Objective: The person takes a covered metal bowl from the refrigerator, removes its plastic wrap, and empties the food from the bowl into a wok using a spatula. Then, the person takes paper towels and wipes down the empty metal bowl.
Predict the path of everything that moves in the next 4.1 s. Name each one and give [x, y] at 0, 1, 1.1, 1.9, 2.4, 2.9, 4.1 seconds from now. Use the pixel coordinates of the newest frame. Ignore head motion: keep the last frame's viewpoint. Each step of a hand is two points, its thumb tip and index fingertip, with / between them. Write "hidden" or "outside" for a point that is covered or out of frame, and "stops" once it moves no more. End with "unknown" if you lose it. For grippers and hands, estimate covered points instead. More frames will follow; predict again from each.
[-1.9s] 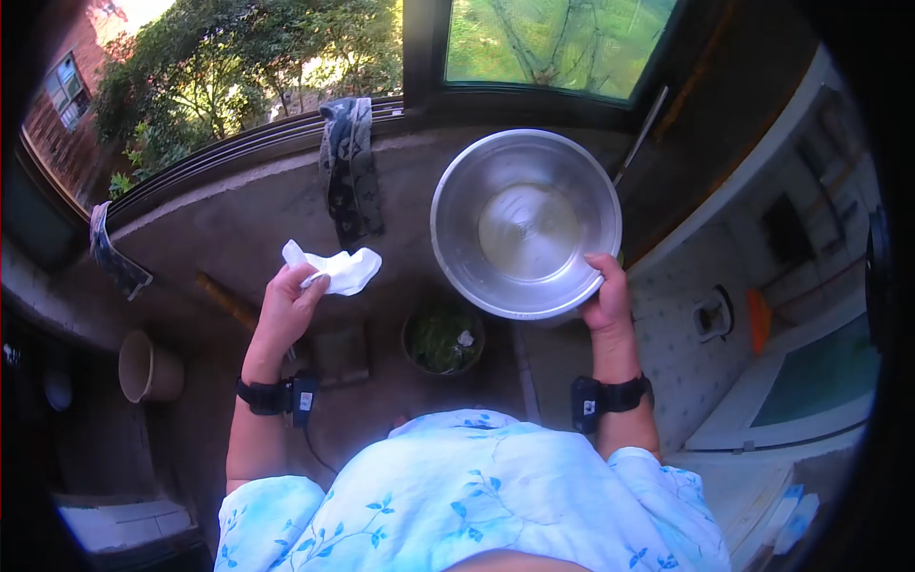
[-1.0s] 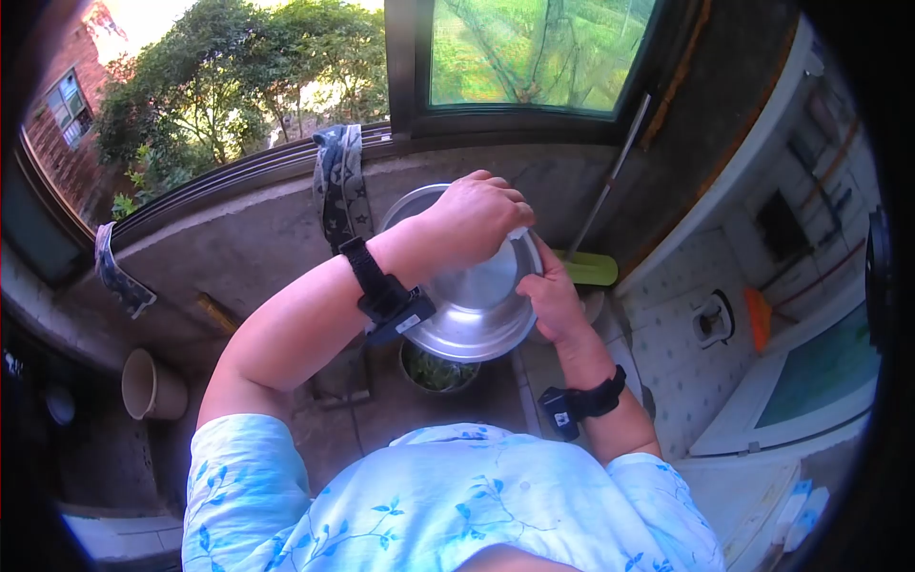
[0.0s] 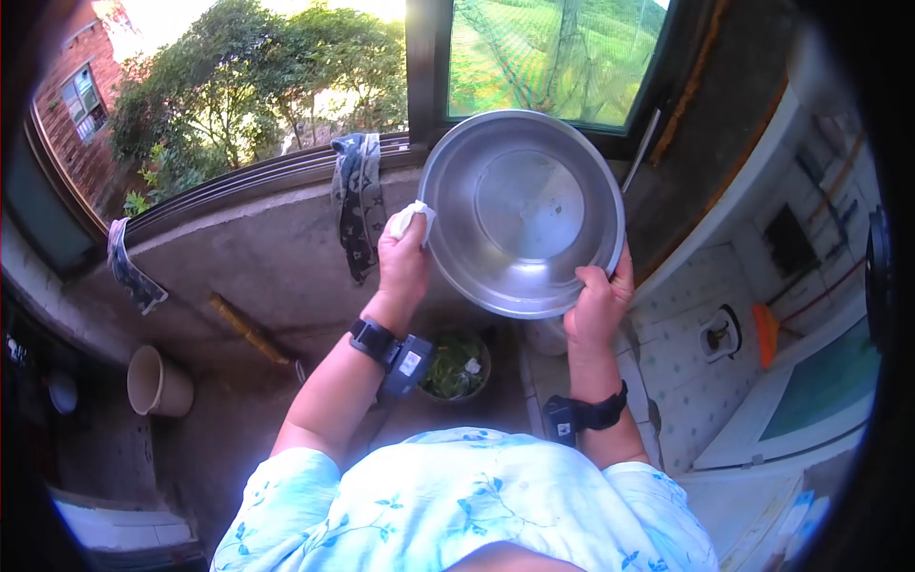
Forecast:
round metal bowl: [522, 214] [477, 300] [475, 297] [487, 252] [503, 214] [481, 250] [463, 305]
white paper towel: [416, 217] [496, 246] [495, 241] [384, 253] [437, 284] [409, 273] [347, 266]
left hand: [423, 212]/[425, 203] [465, 242]/[486, 227] [463, 245]/[490, 224] [396, 248]/[398, 253] [448, 274]/[455, 268] [391, 278]/[400, 264] [342, 265]/[346, 252]
right hand: [585, 265]/[607, 219] [508, 248]/[529, 245] [508, 246]/[532, 246] [568, 237]/[591, 268] [589, 230]/[591, 264] [569, 268]/[599, 240] [506, 328]/[552, 326]

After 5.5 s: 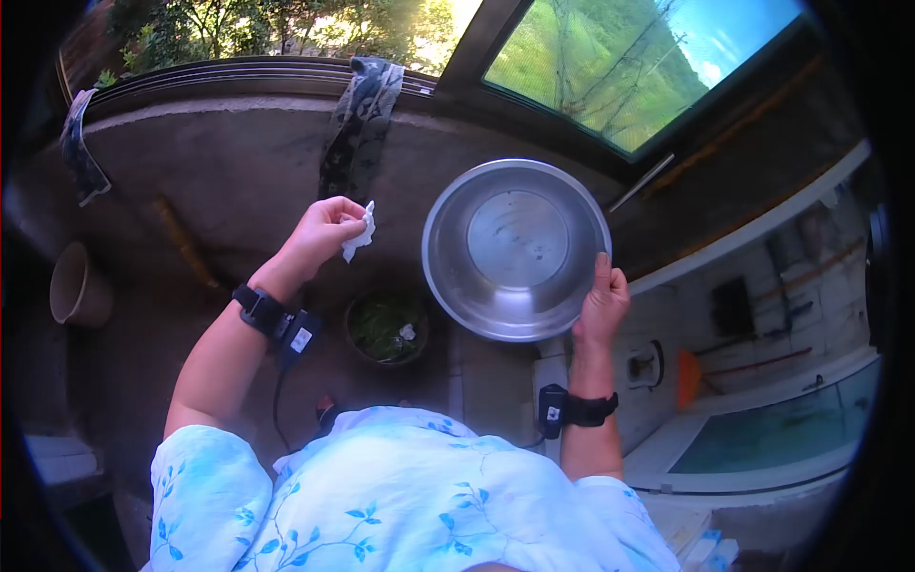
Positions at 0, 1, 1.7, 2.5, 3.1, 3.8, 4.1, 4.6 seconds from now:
round metal bowl: [516, 250] [469, 276] [505, 254] [488, 262] [466, 257] [498, 257] [466, 269] [436, 264]
white paper towel: [360, 233] [463, 199] [440, 213] [439, 256] [470, 321] [452, 252] [447, 218] [491, 267]
left hand: [368, 220]/[370, 217] [443, 223]/[443, 220] [443, 200]/[446, 194] [425, 260]/[426, 258] [470, 313]/[473, 312] [455, 253]/[458, 245] [450, 215]/[451, 211] [483, 261]/[492, 255]
right hand: [600, 254]/[601, 287] [534, 284]/[549, 293] [564, 262]/[579, 280] [544, 265]/[561, 281] [512, 269]/[521, 281] [557, 259]/[570, 292] [524, 269]/[543, 296] [494, 284]/[503, 293]

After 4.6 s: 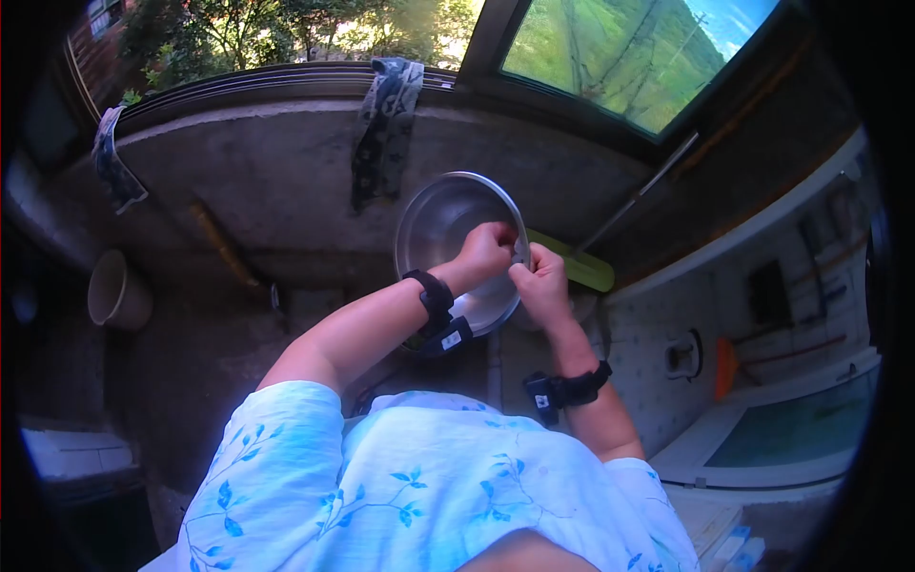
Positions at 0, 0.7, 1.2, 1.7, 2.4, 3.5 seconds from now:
round metal bowl: [459, 246] [462, 265] [473, 234] [487, 259] [578, 280] [81, 337]
white paper towel: [518, 250] [517, 261] [517, 269] [511, 299] [460, 306] hidden
left hand: [508, 243]/[516, 238] [447, 230]/[450, 223] [504, 268]/[509, 265] [514, 297]/[521, 297] [427, 283]/[419, 281] [86, 431]/[92, 428]
right hand: [516, 263]/[525, 271] [524, 258]/[540, 270] [534, 247]/[549, 264] [534, 244]/[552, 263] [628, 298]/[630, 302] [95, 275]/[100, 283]

